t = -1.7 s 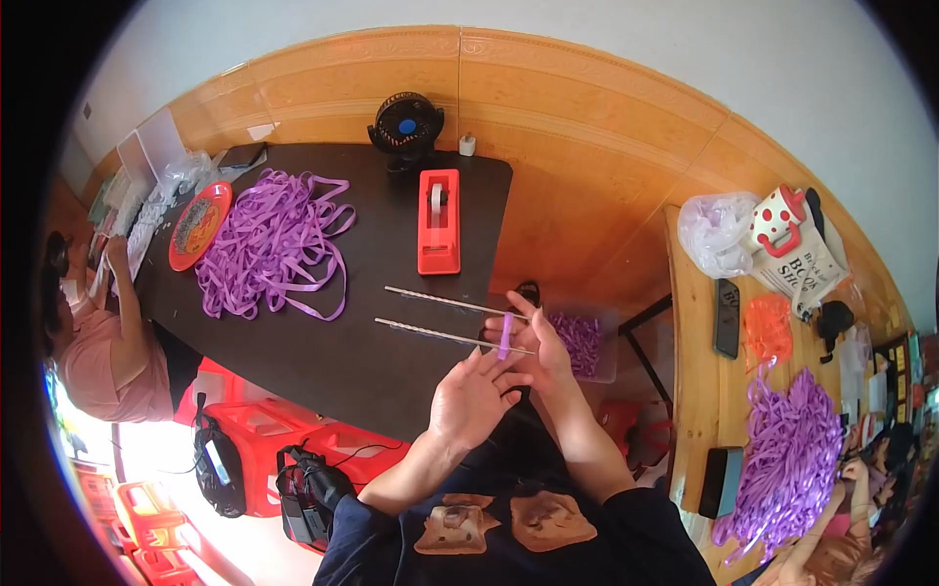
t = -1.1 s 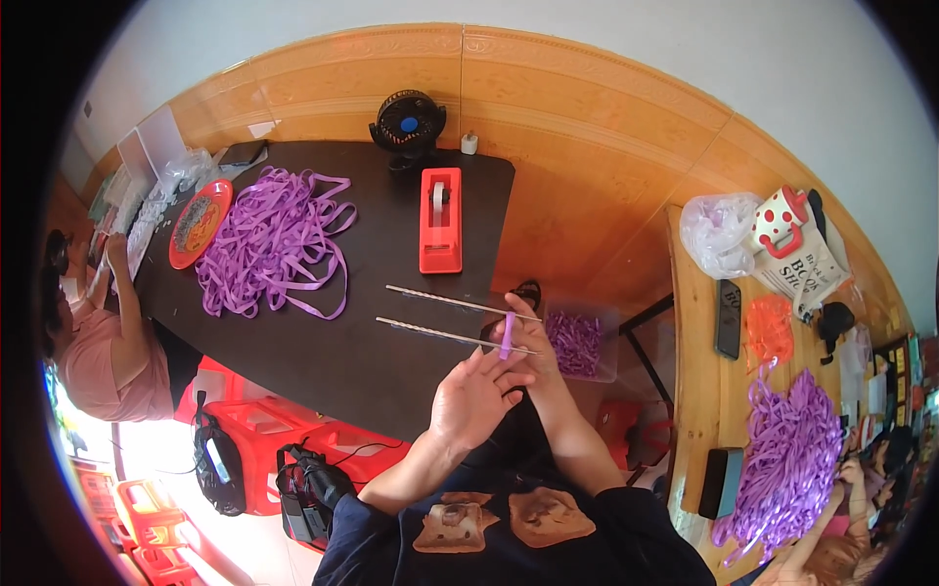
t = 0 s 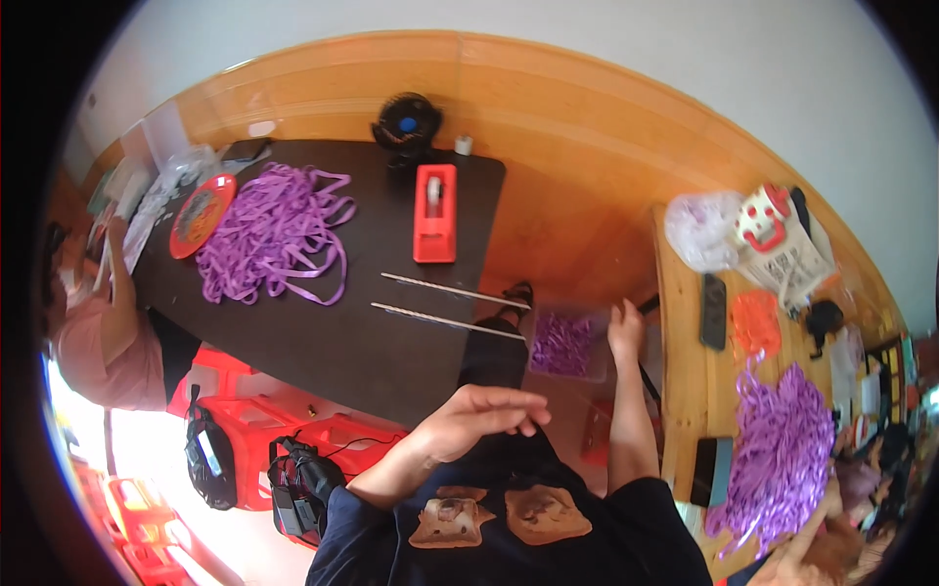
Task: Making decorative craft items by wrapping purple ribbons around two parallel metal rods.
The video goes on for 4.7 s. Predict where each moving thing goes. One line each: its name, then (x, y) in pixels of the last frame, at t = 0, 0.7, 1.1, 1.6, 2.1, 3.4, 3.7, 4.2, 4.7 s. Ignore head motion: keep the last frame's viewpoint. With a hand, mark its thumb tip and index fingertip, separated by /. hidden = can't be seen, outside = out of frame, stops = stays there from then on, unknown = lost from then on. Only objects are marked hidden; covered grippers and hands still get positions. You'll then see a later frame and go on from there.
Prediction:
purple ribbon loop: hidden (423, 351) (429, 408) (429, 406) (455, 400) (491, 419) (555, 404) (533, 381) (531, 406)
tangled pile of purple ribbons: (273, 233) (273, 233) (290, 246) (298, 241) (282, 244) stops
left hand: (520, 415)/(544, 403) (467, 407)/(461, 406) (352, 275)/(346, 251) (254, 181)/(260, 183) (342, 275)/(334, 281) (415, 375)/(426, 353) (522, 452)/(530, 460) (519, 397)/(534, 408) (523, 411)/(533, 423)
right hand: (615, 308)/(622, 302) (476, 411)/(451, 385) (469, 435)/(453, 425) (486, 445)/(480, 440) (511, 443)/(508, 438) (542, 419)/(539, 415) (596, 362)/(591, 367) (574, 387)/(581, 349) (541, 414)/(538, 406)

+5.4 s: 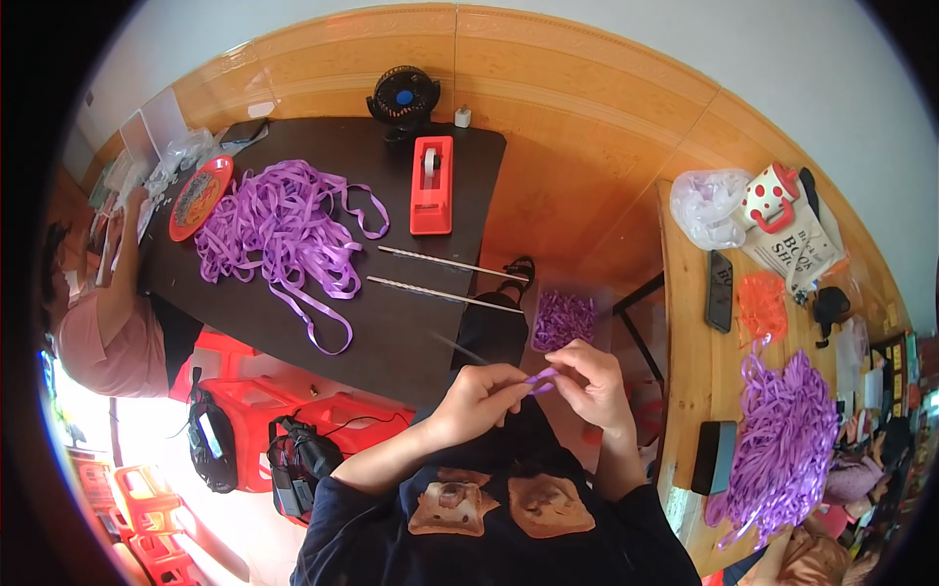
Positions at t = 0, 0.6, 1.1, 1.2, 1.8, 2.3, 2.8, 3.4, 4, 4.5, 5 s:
purple ribbon loop: (540, 381) (540, 347) (510, 286) (505, 283) (503, 316) (492, 349) (491, 350) (488, 358) stops
left hand: (527, 389)/(530, 388) (530, 362)/(537, 363) (499, 312)/(505, 306) (498, 309)/(502, 302) (504, 350)/(509, 347) (481, 410)/(490, 409) (476, 409)/(489, 404) (463, 436)/(478, 437) (477, 398)/(488, 392) (474, 395)/(473, 396) (483, 390)/(487, 387)
right hand: (552, 376)/(553, 362) (560, 327)/(555, 319) (527, 266)/(523, 260) (518, 265)/(514, 258) (500, 322)/(498, 318) (483, 419)/(486, 424) (477, 443)/(482, 446) (478, 406)/(483, 408) (463, 444)/(472, 442) (461, 451)/(470, 450) (461, 454)/(461, 453)

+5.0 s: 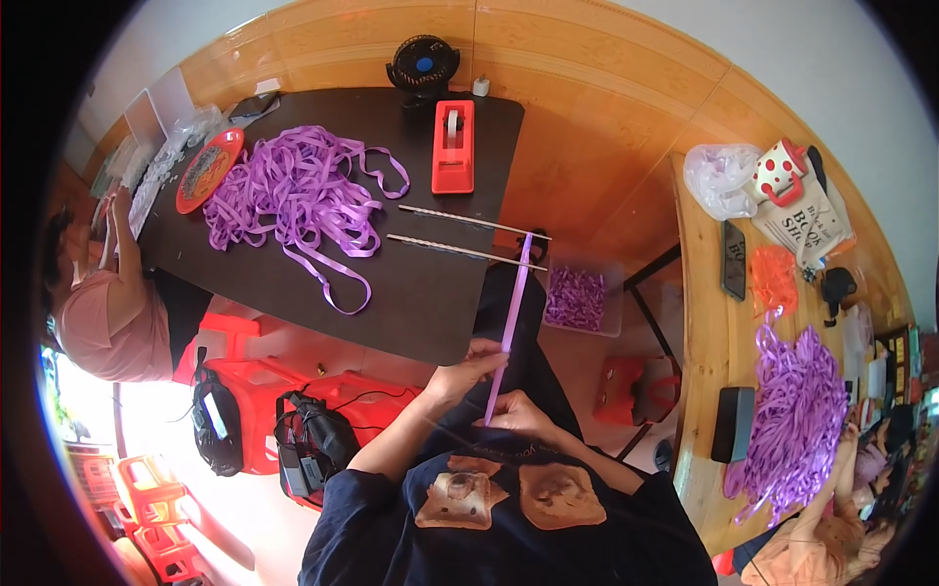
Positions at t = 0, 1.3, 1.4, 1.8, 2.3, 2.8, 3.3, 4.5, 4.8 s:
purple ribbon loop: (511, 325) (508, 327) (509, 326) (513, 318) (513, 316) (513, 314) (519, 308) (512, 298) (524, 227)
left hand: (502, 356)/(505, 353) (500, 362)/(499, 367) (501, 363)/(500, 369) (507, 367)/(507, 372) (501, 376)/(506, 378) (503, 375)/(509, 378) (504, 306)/(530, 299) (508, 256)/(519, 250) (516, 253)/(530, 249)
right hand: (478, 424)/(478, 423) (486, 419)/(485, 424) (507, 393)/(504, 394) (517, 282)/(513, 281) (533, 301)/(529, 286) (516, 340)/(506, 318) (519, 336)/(510, 318) (533, 270)/(522, 251) (536, 204)/(527, 210)

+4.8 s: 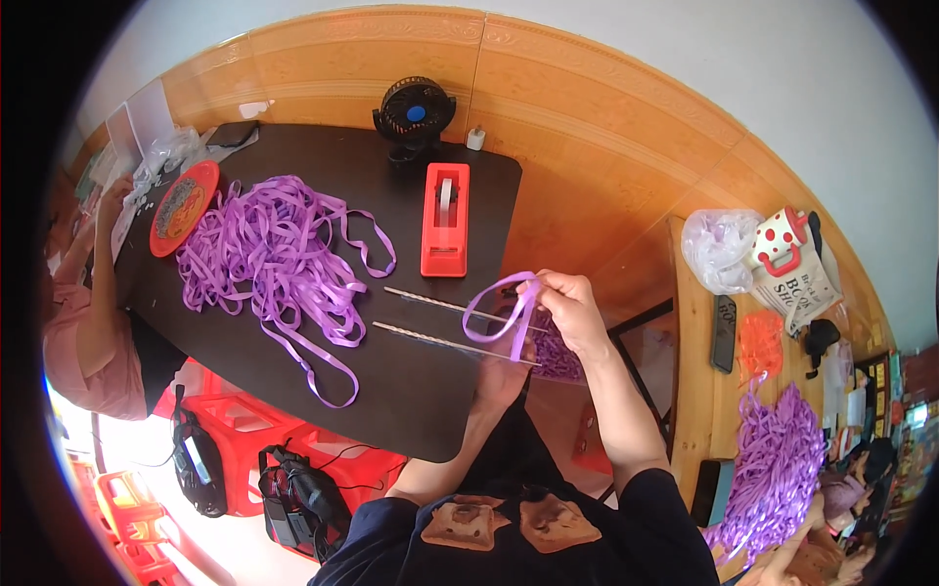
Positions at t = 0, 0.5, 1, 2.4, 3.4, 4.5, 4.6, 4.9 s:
purple ribbon loop: (516, 308) (510, 308) (513, 336) (509, 348) (504, 360) (508, 373) (508, 372) (522, 360)
left hand: (507, 332)/(521, 327) (513, 332)/(512, 313) (520, 329)/(522, 324) (515, 331)/(522, 327) (500, 399)/(509, 394) (502, 413)/(512, 406) (502, 412)/(512, 404) (532, 383)/(533, 372)
right hand: (532, 288)/(521, 293) (518, 309)/(510, 313) (521, 331)/(510, 340) (514, 412)/(519, 406) (502, 451)/(491, 438) (507, 452)/(507, 446) (507, 451)/(507, 446) (540, 425)/(547, 425)

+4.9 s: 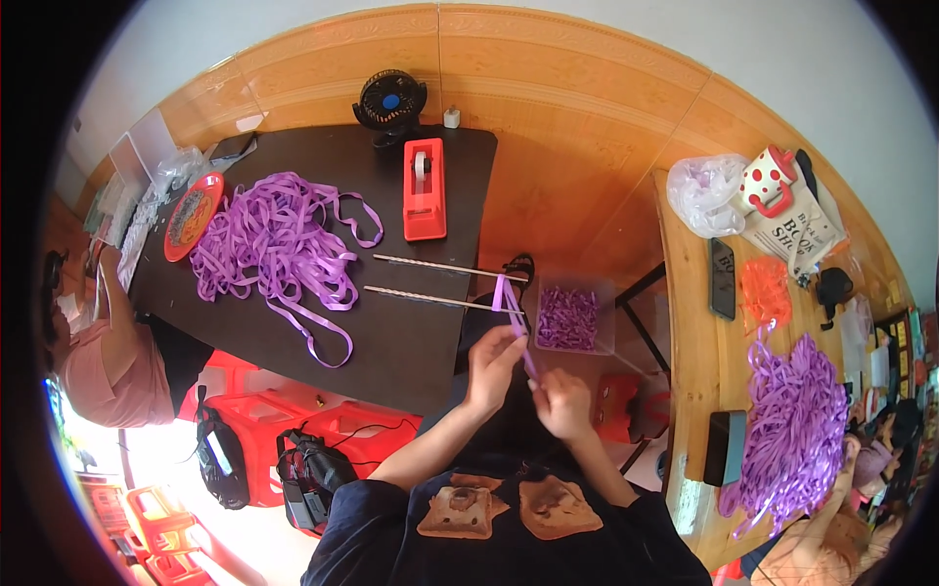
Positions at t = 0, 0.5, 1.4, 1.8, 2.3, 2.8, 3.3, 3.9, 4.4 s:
purple ribbon loop: (515, 319) (576, 326) (536, 368) (536, 391) (529, 401) (543, 390) (533, 378) (506, 359) (503, 346)
left hand: (524, 340)/(525, 329) (572, 341)/(578, 341) (526, 371)/(540, 385) (529, 387)/(535, 404) (523, 396)/(525, 411) (521, 392)/(537, 405) (517, 393)/(542, 390) (499, 342)/(506, 287) (508, 349)/(493, 255)
right hand: (540, 386)/(547, 384) (642, 343)/(643, 336) (573, 380)/(571, 363) (540, 396)/(538, 384) (531, 402)/(539, 395) (566, 376)/(560, 364) (556, 355)/(552, 348) (510, 426)/(511, 420) (511, 428)/(513, 422)

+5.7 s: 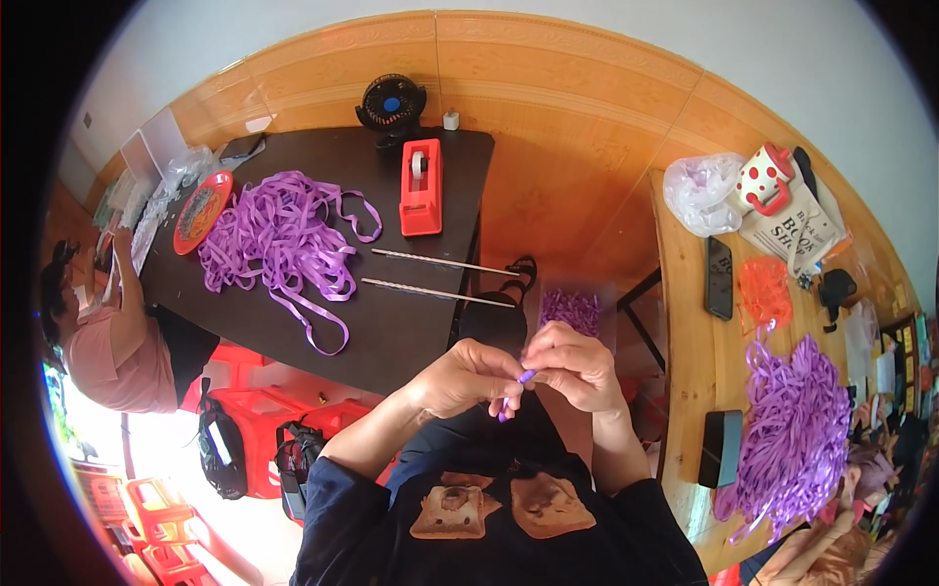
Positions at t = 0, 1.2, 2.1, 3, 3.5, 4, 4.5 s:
purple ribbon loop: (519, 384) (520, 400) (524, 354) (499, 307) (491, 344) (487, 356) (485, 357)
left hand: (514, 387)/(526, 383) (501, 396)/(509, 364) (524, 345)/(530, 346) (503, 335)/(508, 331) (489, 399)/(495, 406) (484, 407)/(486, 413) (485, 403)/(485, 393)
right hand: (533, 381)/(532, 367) (531, 377)/(530, 373) (543, 298)/(539, 288) (493, 317)/(490, 310) (491, 412)/(488, 415) (477, 448)/(472, 445) (474, 455)/(469, 452)

